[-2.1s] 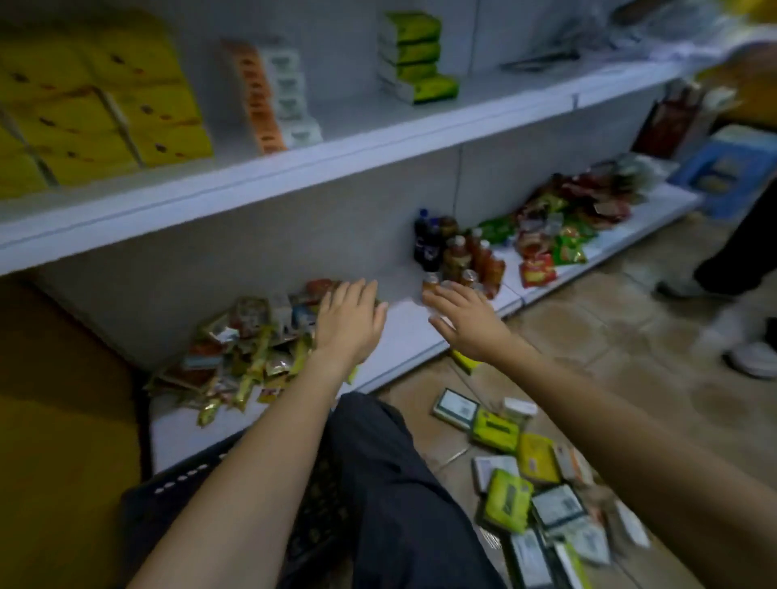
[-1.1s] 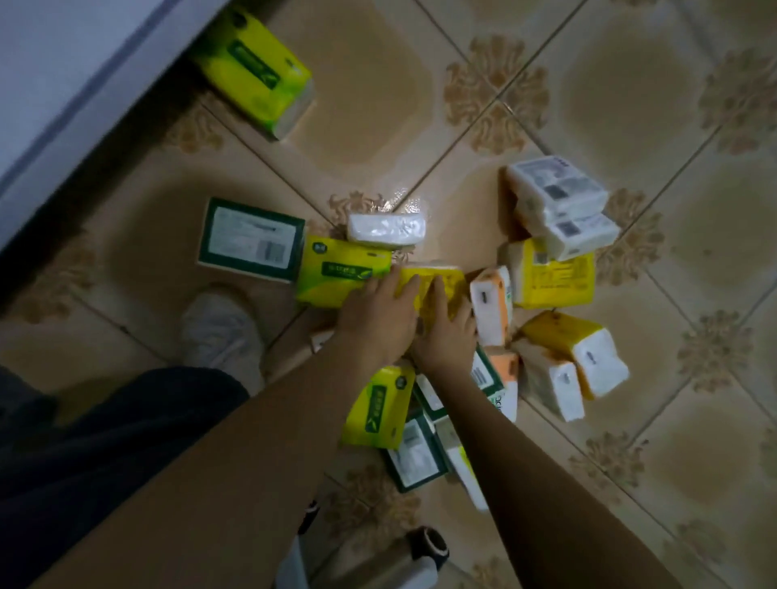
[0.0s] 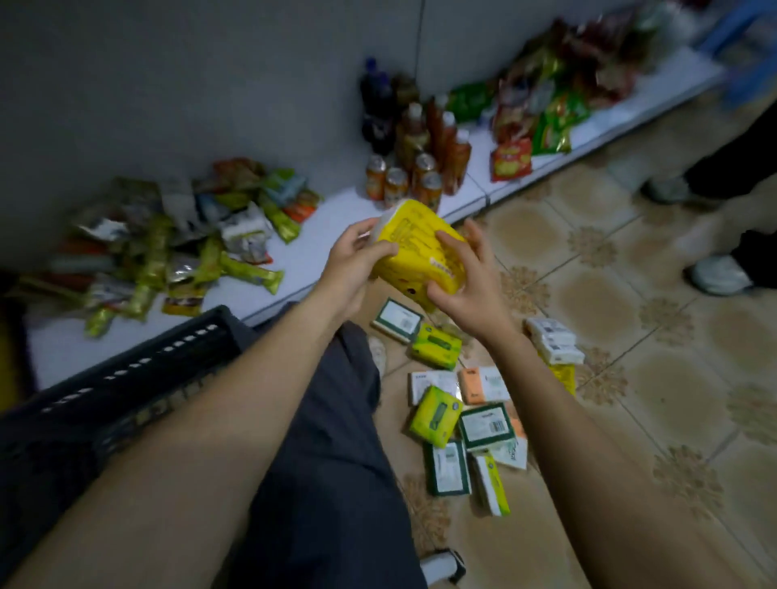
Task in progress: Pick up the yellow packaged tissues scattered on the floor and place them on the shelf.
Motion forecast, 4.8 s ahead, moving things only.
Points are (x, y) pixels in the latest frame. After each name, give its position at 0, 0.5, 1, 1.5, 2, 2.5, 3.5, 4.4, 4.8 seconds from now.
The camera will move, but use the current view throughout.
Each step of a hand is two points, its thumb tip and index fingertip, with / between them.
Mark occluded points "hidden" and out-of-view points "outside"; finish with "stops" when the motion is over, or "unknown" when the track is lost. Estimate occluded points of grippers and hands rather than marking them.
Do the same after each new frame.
yellow tissue pack with cartoon face: (419, 249) outside hidden hidden outside hidden hidden hidden hidden
yellow tissue pack with cartoon face: (562, 378) (562, 378) (562, 378) (562, 378) (562, 378) (562, 378) (562, 378) (543, 366) (528, 365)
left hand: (395, 250)/(389, 224) outside unknown
right hand: (426, 280)/(435, 241) outside unknown

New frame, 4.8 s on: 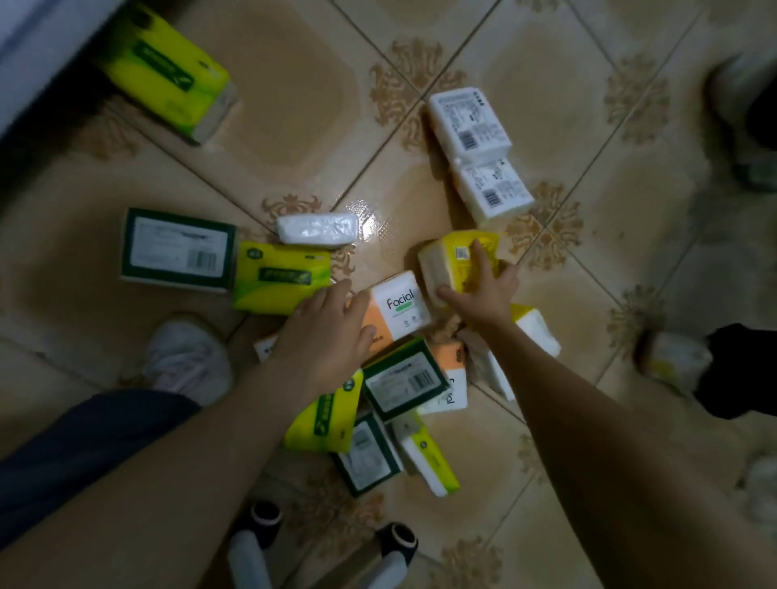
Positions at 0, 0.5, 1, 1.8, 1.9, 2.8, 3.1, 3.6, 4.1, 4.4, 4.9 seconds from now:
left hand: (375, 318)/(368, 280) outside unknown
right hand: (440, 284)/(480, 238) outside/(196, 424) unknown

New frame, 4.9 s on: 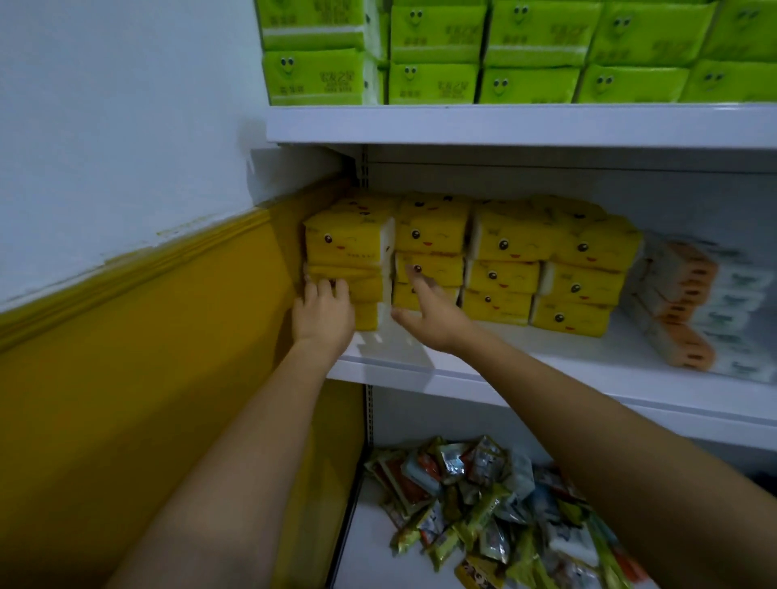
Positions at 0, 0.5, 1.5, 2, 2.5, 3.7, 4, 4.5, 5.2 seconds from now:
left hand: (347, 304)/(336, 285) (349, 317)/(344, 277) outside outside unknown
right hand: (389, 305)/(406, 256) (366, 315)/(377, 284) outside unknown

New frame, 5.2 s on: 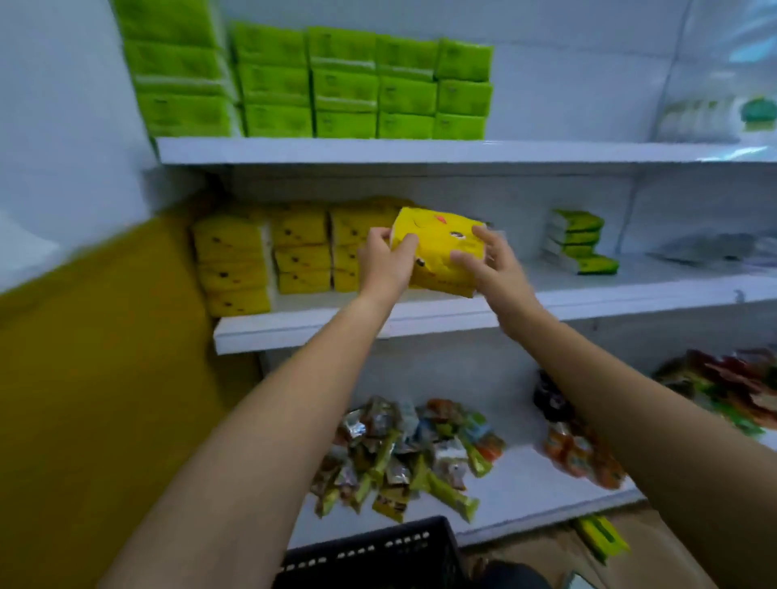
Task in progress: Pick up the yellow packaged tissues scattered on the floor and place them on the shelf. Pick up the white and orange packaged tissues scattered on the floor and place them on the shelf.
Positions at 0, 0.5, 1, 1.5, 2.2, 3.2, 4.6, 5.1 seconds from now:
yellow tissue pack with cartoon face: (437, 250) (291, 282) (293, 283) (289, 282) hidden hidden hidden hidden
yellow-green tissue pack with dark green label: outside outside outside outside outside outside (629, 242) (600, 242)
left hand: (412, 236)/(402, 235) (279, 290)/(267, 285) (299, 306)/(289, 293) (329, 308)/(321, 288) (663, 571)/(654, 538) outside (605, 248)/(593, 240) (577, 250)/(567, 238)
right hand: (449, 253)/(467, 228) (312, 295)/(316, 271) (308, 301)/(317, 283) (350, 325)/(350, 300) outside outside (634, 256)/(637, 243) (606, 258)/(616, 244)

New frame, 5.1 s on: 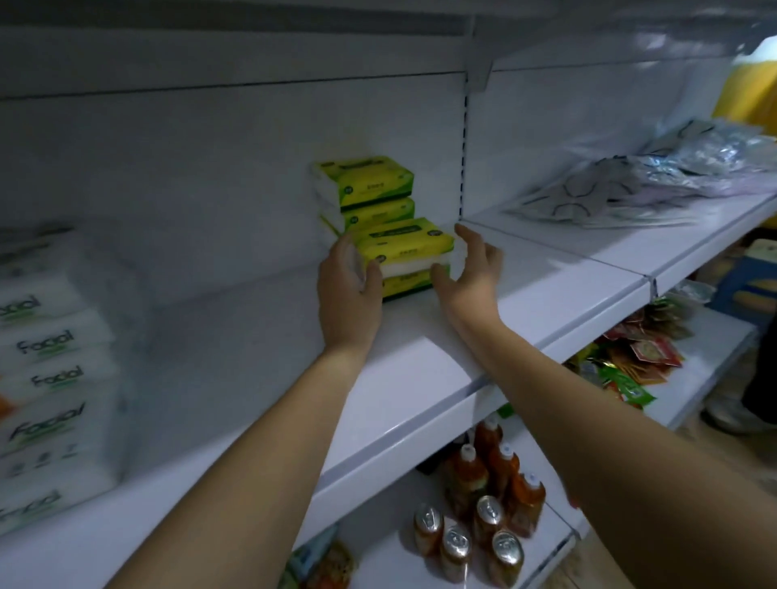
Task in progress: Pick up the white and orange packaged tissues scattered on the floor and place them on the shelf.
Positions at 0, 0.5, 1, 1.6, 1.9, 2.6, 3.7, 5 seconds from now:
yellow-green tissue pack with dark green label: outside outside outside outside outside outside (484, 295) (402, 219)
left hand: (374, 261)/(351, 233) (363, 266)/(349, 241) (518, 489)/(495, 412) outside outside outside (468, 341)/(413, 277) (575, 519)/(531, 417)
right hand: (438, 265)/(453, 228) (426, 279)/(437, 245) (572, 584)/(570, 486) outside outside outside (537, 332)/(546, 263) outside/(630, 466)

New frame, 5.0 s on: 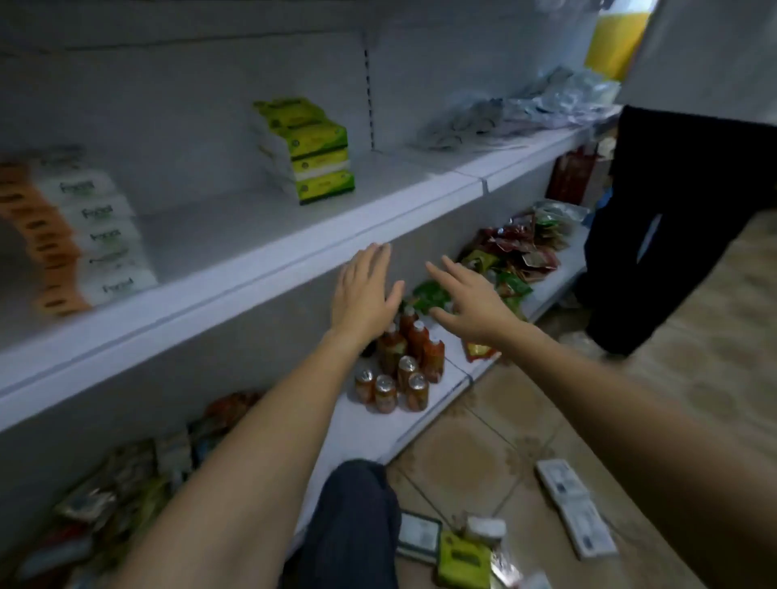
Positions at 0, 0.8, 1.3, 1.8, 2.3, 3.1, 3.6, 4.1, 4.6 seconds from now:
yellow-green tissue pack with dark green label: (464, 562) (464, 562) (501, 580) outside (536, 396) (334, 118) (313, 121) (311, 103) hidden
left hand: (398, 277)/(382, 239) (502, 543)/(494, 524) outside/(482, 568) (497, 582)/(495, 572) (514, 383)/(510, 369) (320, 120)/(302, 113) (298, 117)/(283, 111) (310, 151)/(288, 125) (462, 399)/(453, 364)
right hand: (426, 305)/(427, 257) outside outside/(518, 588) outside (542, 422)/(558, 390) (351, 129)/(358, 110) (324, 127)/(330, 112) (343, 170)/(346, 137) (481, 417)/(483, 376)

